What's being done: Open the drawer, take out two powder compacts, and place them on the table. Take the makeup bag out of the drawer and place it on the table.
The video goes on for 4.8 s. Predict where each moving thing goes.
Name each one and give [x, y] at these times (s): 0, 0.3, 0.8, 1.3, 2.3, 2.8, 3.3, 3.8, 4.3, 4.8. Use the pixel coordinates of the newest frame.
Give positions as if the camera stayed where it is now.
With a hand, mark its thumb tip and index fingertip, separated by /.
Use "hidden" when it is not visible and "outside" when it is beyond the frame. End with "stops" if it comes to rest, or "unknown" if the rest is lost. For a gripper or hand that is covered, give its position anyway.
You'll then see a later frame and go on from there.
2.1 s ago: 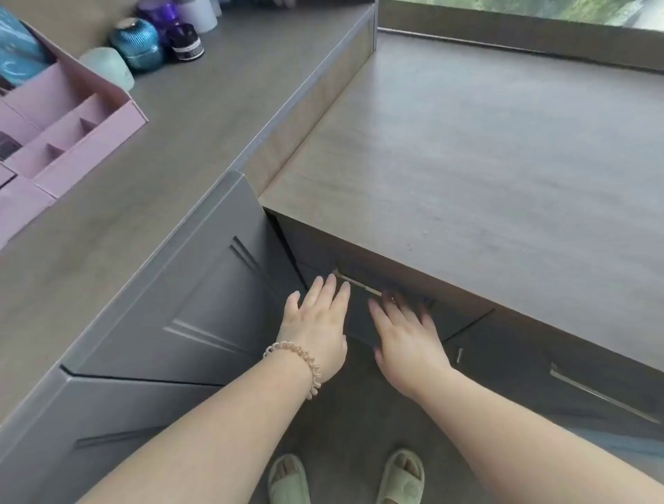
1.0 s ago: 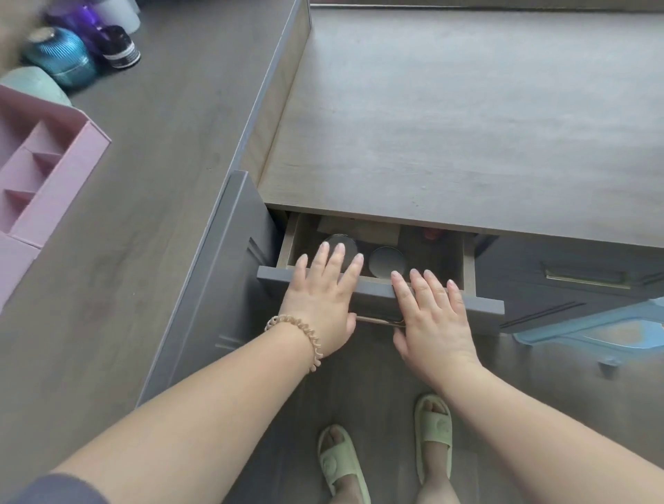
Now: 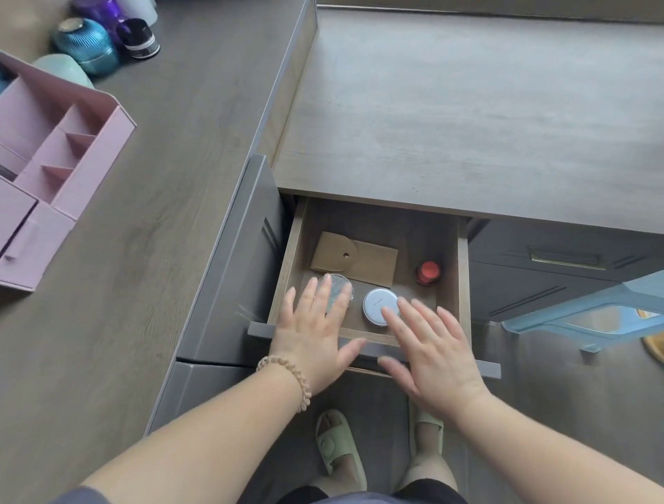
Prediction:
marbled round powder compact: [334, 291] [334, 291] [344, 273] [438, 217] outside outside outside stops
smooth silver round powder compact: [381, 307] [381, 307] [381, 293] [492, 233] outside outside outside stops
left hand: [367, 334]/[347, 277] [350, 291]/[347, 247] [339, 292]/[342, 276] [435, 254]/[416, 193] outside outside outside [611, 176]/[575, 146] [360, 281]/[344, 248] [356, 299]/[345, 267]
right hand: [382, 355]/[388, 313] [379, 301]/[371, 265] [380, 311]/[359, 288] [464, 270]/[470, 218] outside outside outside [607, 219]/[617, 163] [385, 271]/[375, 245] [381, 262]/[358, 237]

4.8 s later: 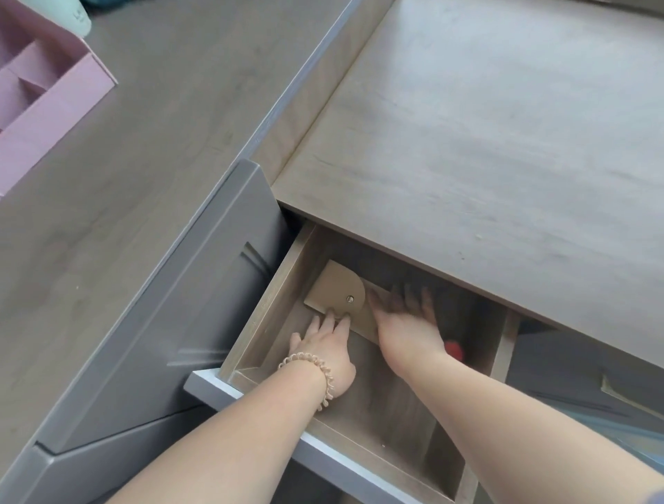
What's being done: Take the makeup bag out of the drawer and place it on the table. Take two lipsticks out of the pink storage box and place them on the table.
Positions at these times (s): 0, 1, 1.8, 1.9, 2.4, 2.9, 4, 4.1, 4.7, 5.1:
beige snap makeup pouch: [355, 302] [478, 278] hidden hidden outside outside hidden hidden hidden hidden
left hand: [345, 359]/[346, 311] [491, 298]/[463, 257] unknown
right hand: [390, 322]/[372, 280] [551, 310]/[551, 299] unknown

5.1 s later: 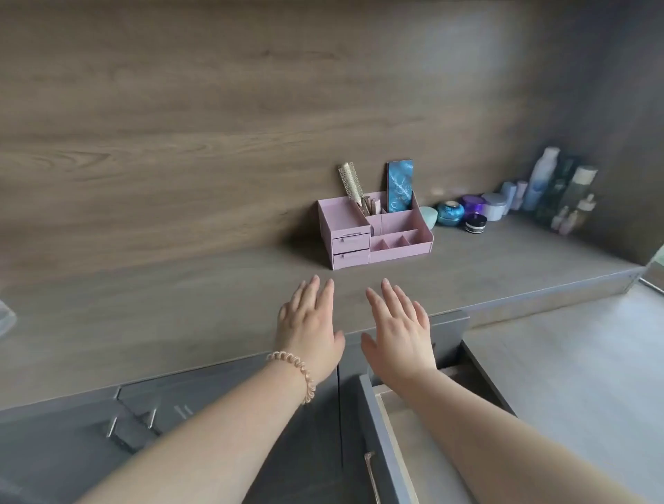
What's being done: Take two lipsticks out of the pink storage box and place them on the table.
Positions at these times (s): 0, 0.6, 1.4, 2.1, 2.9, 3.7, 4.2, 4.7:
small pink organizer drawer: [351, 258] [351, 258] [346, 260] [354, 267] [354, 274] [361, 281] stops
black and silver lipstick: hidden hidden hidden [344, 257] [344, 257] [351, 269] [378, 241] [653, 400]
pink lipstick with white top: hidden hidden hidden [353, 259] [353, 259] [360, 272] [391, 241] outside
black square lipstick cap: hidden hidden hidden [343, 254] [343, 254] [351, 266] [378, 238] [659, 388]
left hand: [342, 323]/[329, 272] [335, 262]/[332, 222] [327, 264]/[333, 230] [329, 263]/[335, 227] [342, 265]/[335, 235] [356, 272]/[349, 260] [381, 253]/[381, 230] outside
right hand: [360, 324]/[368, 281] [354, 279]/[348, 251] [355, 269]/[350, 259] [367, 283]/[356, 273] [366, 257]/[371, 267] [363, 270]/[362, 253] [389, 246]/[393, 246] outside

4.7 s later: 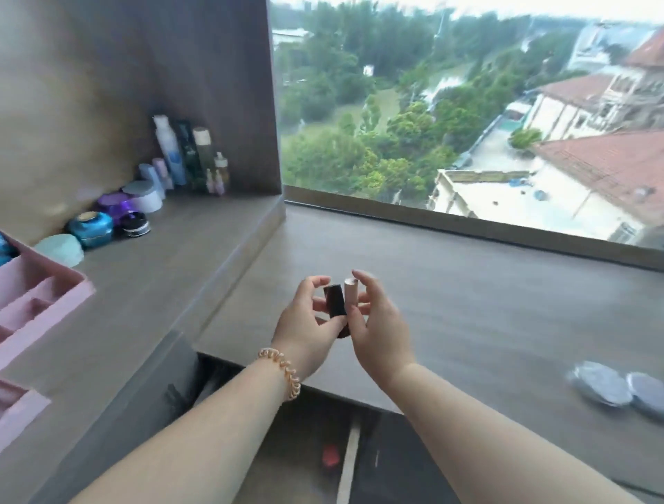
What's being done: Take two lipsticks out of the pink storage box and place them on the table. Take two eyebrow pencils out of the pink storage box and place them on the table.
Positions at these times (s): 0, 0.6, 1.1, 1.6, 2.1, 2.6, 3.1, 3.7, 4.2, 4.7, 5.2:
black and silver lipstick: [337, 310] [578, 360] [567, 371] hidden hidden hidden hidden hidden hidden hidden hidden
pink lipstick with white top: [351, 296] [607, 360] [597, 375] [616, 375] stops
black square lipstick cap: [335, 299] [584, 355] [575, 366] hidden hidden hidden hidden hidden hidden hidden hidden
left hand: [351, 313]/[333, 280] [585, 360]/[584, 356] [576, 377]/[573, 360] [542, 341]/[520, 296] [235, 334]/[196, 286] outside outside outside outside outside outside
right hand: [348, 297]/[350, 273] [599, 364]/[599, 357] [588, 382]/[587, 359] [567, 336]/[558, 302] [268, 342]/[251, 300] [35, 330]/[7, 302] outside outside outside outside outside

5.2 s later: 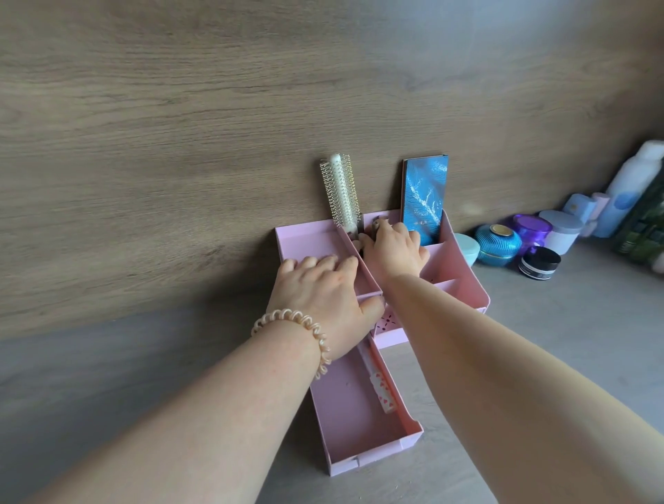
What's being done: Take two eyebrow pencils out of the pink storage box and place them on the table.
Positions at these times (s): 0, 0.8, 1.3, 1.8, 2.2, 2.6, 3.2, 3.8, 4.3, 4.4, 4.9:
pair of brown eyebrow pencils: [375, 229] [403, 192] [502, 297] hidden hidden hidden hidden hidden hidden hidden hidden
left hand: [380, 293]/[357, 263] [380, 292]/[352, 269] [431, 317]/[404, 262] unknown
right hand: [365, 231]/[375, 231] [407, 162]/[402, 169] [528, 254]/[510, 262] unknown

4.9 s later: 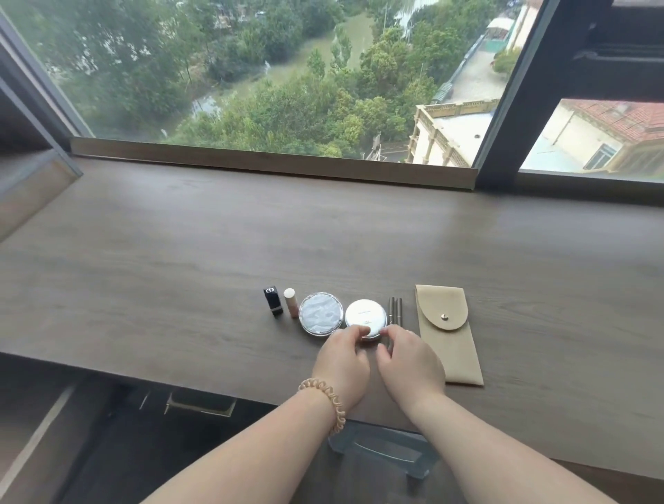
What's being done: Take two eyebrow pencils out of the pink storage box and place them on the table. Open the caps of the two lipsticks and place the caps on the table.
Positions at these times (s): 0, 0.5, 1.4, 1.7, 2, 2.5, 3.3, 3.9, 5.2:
black and silver lipstick: [274, 301] [274, 301] [248, 271] [267, 259] [275, 254] [291, 252] [321, 253] [286, 253] [276, 303]
black square lipstick cap: [272, 296] [272, 296] [231, 252] [248, 240] [256, 233] [270, 231] [239, 248] [236, 234] [254, 301]
left hand: [360, 346]/[369, 326] [235, 329]/[246, 322] [231, 265]/[228, 258] [247, 250]/[241, 254] [268, 236]/[257, 245] [279, 218]/[275, 243] [247, 225]/[241, 224] [271, 234]/[258, 237] [275, 300]/[272, 292]
right hand: [384, 340]/[380, 327] [274, 311]/[278, 296] [206, 258]/[220, 248] [234, 278]/[234, 262] [226, 264]/[244, 274] [259, 262]/[269, 267] [291, 266]/[296, 254] [250, 247]/[253, 248] [289, 303]/[297, 279]

